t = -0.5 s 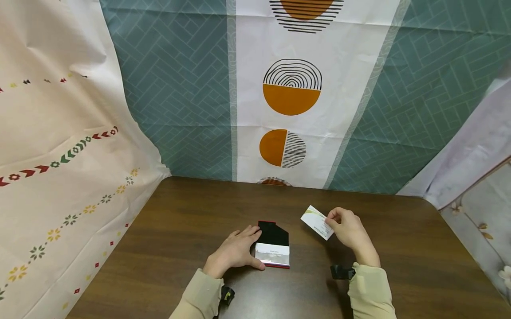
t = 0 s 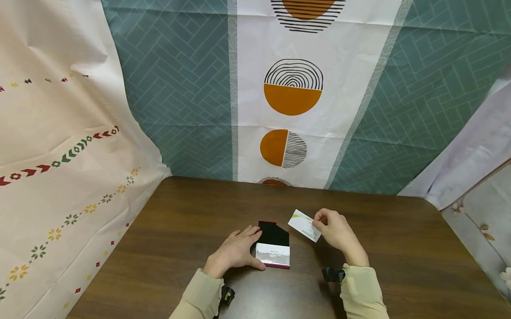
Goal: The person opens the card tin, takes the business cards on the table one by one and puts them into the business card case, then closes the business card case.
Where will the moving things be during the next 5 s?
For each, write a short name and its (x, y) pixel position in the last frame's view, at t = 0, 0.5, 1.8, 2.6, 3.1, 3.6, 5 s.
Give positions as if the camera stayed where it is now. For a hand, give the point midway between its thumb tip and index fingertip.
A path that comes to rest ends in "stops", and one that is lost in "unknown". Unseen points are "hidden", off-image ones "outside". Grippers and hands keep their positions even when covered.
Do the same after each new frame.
white business card: (305, 225) (300, 227) (279, 236) (273, 245) (273, 246) (270, 250) (272, 251)
right hand: (313, 224) (307, 225) (285, 235) (277, 239) (278, 244) (276, 248) (282, 257)

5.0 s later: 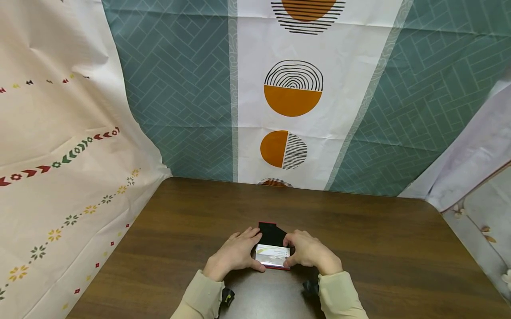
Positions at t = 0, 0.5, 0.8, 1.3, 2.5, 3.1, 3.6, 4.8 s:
left hand: (261, 252) (262, 242) (262, 238) (264, 236) (263, 225) (263, 234) (263, 244) unknown
right hand: (282, 259) (282, 259) (282, 259) (281, 255) (282, 248) (283, 256) (283, 255) unknown

